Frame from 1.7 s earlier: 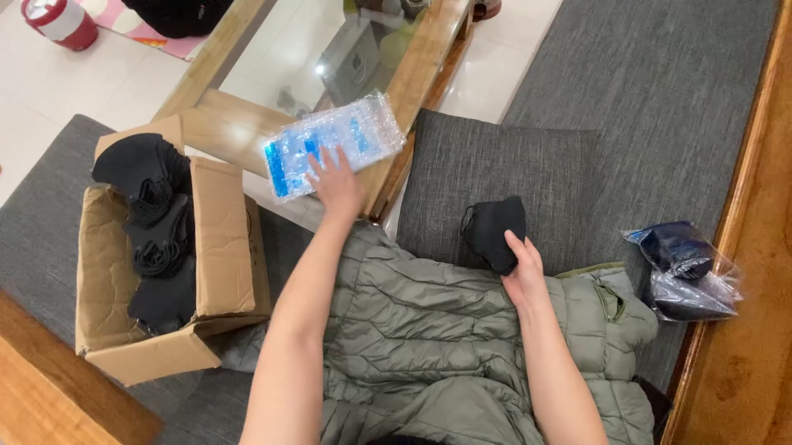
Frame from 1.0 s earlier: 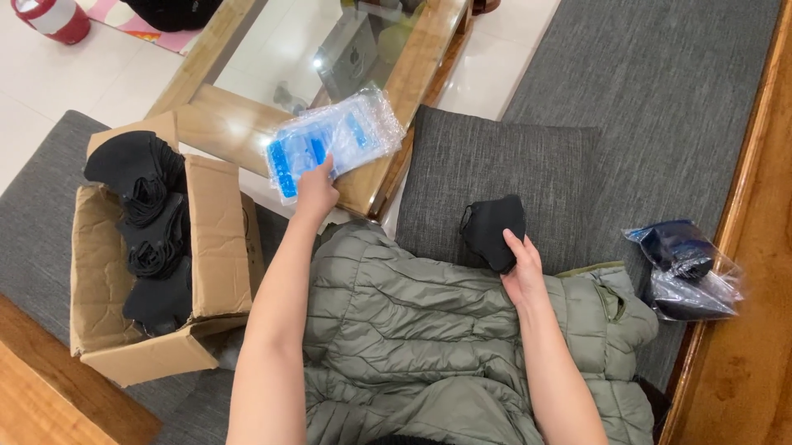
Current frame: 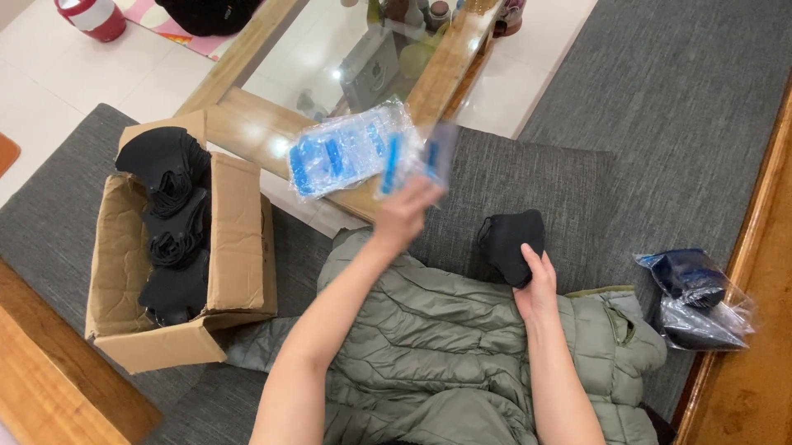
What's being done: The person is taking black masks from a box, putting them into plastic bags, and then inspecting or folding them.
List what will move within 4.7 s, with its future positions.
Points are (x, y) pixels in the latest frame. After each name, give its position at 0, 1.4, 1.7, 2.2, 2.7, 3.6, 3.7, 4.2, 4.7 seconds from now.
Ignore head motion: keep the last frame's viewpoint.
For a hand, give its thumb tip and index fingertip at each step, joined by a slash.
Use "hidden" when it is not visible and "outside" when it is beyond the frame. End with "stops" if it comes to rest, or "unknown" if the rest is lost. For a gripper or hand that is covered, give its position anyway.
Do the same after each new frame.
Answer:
stack of black masks: (512, 245) (515, 247) (507, 254) (508, 259) (512, 255) (510, 244) (509, 247) (480, 249) (508, 244)
clear plastic bag with blue print: (417, 161) (465, 204) (474, 201) (488, 209) (492, 217) (508, 236) (509, 240) (484, 242) (520, 241)
left hand: (422, 191)/(449, 180) (477, 233)/(477, 236) (480, 236)/(479, 238) (490, 244)/(498, 237) (489, 255)/(514, 247) (500, 255)/(496, 242) (477, 222)/(465, 206) (473, 225)/(468, 217) (488, 240)/(479, 208)
right hand: (524, 243)/(527, 234) (523, 246)/(536, 242) (511, 246)/(518, 243) (510, 247)/(520, 235) (519, 241)/(523, 236) (513, 251)/(531, 234) (517, 258)/(534, 238) (532, 247)/(556, 223) (510, 256)/(547, 229)

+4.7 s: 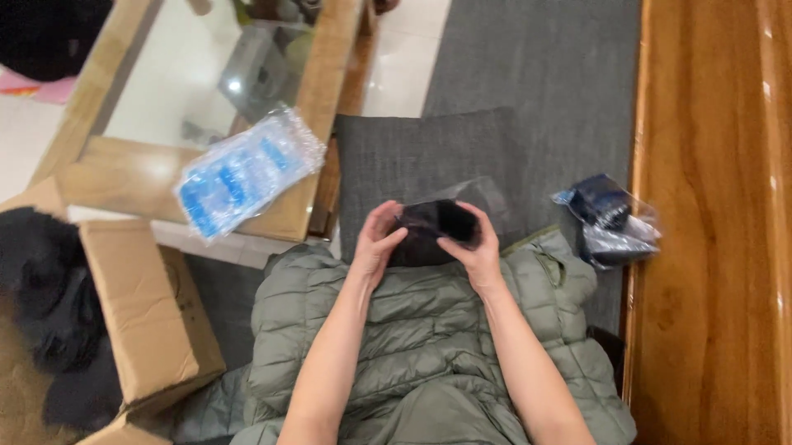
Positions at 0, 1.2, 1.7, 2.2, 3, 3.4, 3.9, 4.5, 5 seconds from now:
stack of black masks: (436, 225) (607, 204) (602, 212) (595, 212) stops
clear plastic bag with blue print: (445, 219) (613, 205) stops
thick stack of black masks: (27, 257) (27, 257) (27, 257) (27, 257) outside outside (363, 199) (434, 227) (431, 228)
left hand: (409, 231)/(392, 201) (403, 224)/(396, 209) (397, 224)/(397, 213) (50, 269)/(49, 241) (16, 256)/outside outside (353, 209)/(340, 201) (432, 246)/(430, 207) (415, 244)/(427, 207)
right hand: (434, 241)/(460, 204) (601, 207)/(642, 215) (618, 213)/(665, 202) (442, 258)/(441, 244) (431, 256)/(427, 251) (431, 253)/(428, 248) (430, 249)/(437, 208) (441, 238)/(444, 203) (435, 246)/(440, 206)

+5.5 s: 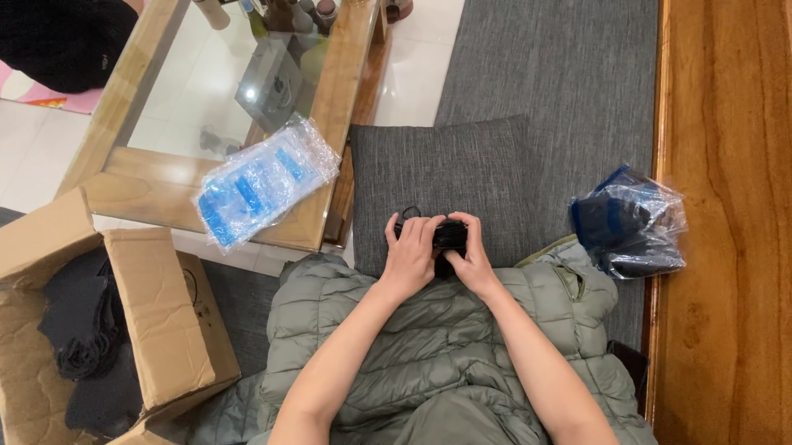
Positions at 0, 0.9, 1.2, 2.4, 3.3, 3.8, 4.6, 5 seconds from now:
thick stack of black masks: (442, 234) (415, 234) (414, 235) (371, 227) (402, 229) (407, 232) stops
left hand: (425, 250)/(442, 216) (430, 247)/(411, 233) (431, 245)/(409, 234) (390, 238)/(376, 233) (420, 246)/(393, 234) (428, 248)/(399, 234) stops
right hand: (449, 253)/(449, 217) (440, 239)/(454, 211) (441, 242)/(445, 214) (468, 229)/(479, 220) (454, 239)/(466, 219) (442, 242)/(442, 221) (439, 249)/(441, 224) (438, 249)/(441, 224)

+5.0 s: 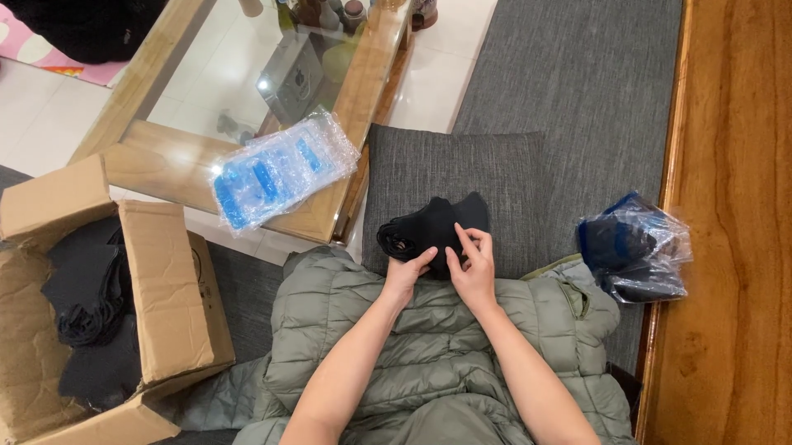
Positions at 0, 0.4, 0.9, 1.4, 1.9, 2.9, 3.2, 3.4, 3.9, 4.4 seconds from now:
thick stack of black masks: (420, 231) (414, 236) (410, 236) (388, 221) (385, 221) (404, 226) (411, 226) (419, 232) (425, 236) (423, 239)
black face mask: hidden (435, 226) (431, 226) (448, 225) (463, 221) (461, 224) (468, 215) stops
left hand: (441, 248)/(415, 233) (442, 250)/(416, 236) (439, 249)/(412, 234) (413, 237)/(397, 225) (406, 234)/(389, 224) (422, 240)/(395, 226) (430, 240)/(400, 228) (440, 246)/(408, 231) (447, 253)/(423, 235) (445, 252)/(426, 236)
right hand: (450, 248)/(455, 224) (445, 250)/(452, 236) (448, 254)/(454, 244) (471, 241)/(473, 236) (479, 242)/(483, 240) (475, 245)/(489, 232) (475, 238)/(483, 226) (463, 241)/(463, 226) (456, 245)/(465, 221) (457, 248)/(459, 227)

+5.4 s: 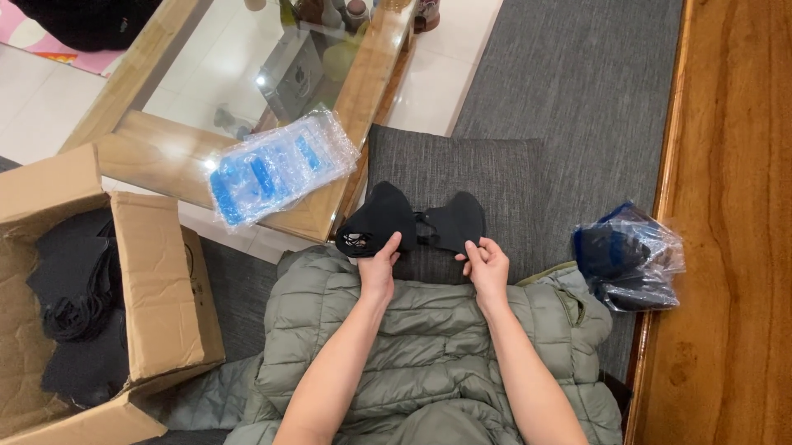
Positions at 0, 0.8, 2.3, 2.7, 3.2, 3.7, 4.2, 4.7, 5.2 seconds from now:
thick stack of black masks: (377, 222) (394, 224) (402, 238) (387, 227) (377, 222) (388, 222) (393, 224) (396, 225) (415, 239)
black face mask: hidden hidden (419, 233) (448, 223) (455, 220) (453, 221) (452, 222) (452, 223) (454, 214)
left hand: (403, 231)/(377, 224) (412, 235)/(386, 222) (434, 254)/(411, 238) (414, 239)/(390, 226) (402, 231)/(377, 222) (411, 234)/(381, 221) (410, 234)/(384, 222) (414, 235)/(387, 224) (433, 252)/(410, 235)
right hand: (470, 246)/(470, 242) (469, 246)/(485, 237) (440, 256)/(443, 251) (470, 244)/(470, 239) (473, 242)/(475, 242) (468, 247)/(482, 232) (466, 249)/(481, 228) (465, 249)/(475, 228) (472, 237)/(476, 224)

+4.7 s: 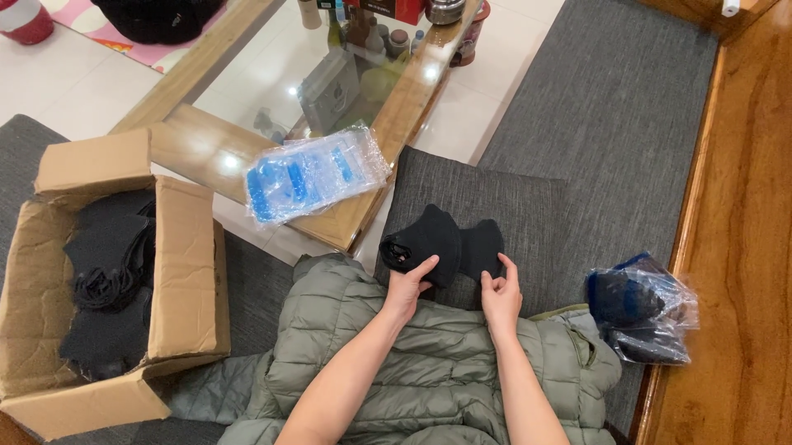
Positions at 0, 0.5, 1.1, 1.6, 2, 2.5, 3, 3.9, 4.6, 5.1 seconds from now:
thick stack of black masks: (423, 244) (439, 259) (448, 267) (423, 259) (412, 244) (401, 240) (407, 240) (445, 265) (433, 263) (422, 259)
black face mask: hidden hidden (466, 265) (442, 252) (461, 252) (474, 249) (474, 249) (483, 242) stops
left hand: (440, 256)/(413, 242) (457, 274)/(434, 255) (468, 284)/(457, 267) (452, 271)/(431, 255) (440, 261)/(421, 250) (425, 251)/(397, 239) (428, 251)/(404, 237) (463, 283)/(451, 266) (456, 280)/(443, 264) (452, 281)/(435, 259)
right hand: (487, 276)/(499, 257) (497, 265)/(502, 253) (480, 271)/(486, 267) (458, 278)/(460, 275) (481, 274)/(479, 270) (486, 275)/(494, 269) (485, 277)/(502, 265) (481, 270)/(490, 253) (461, 278)/(467, 277) (467, 280)/(464, 275)

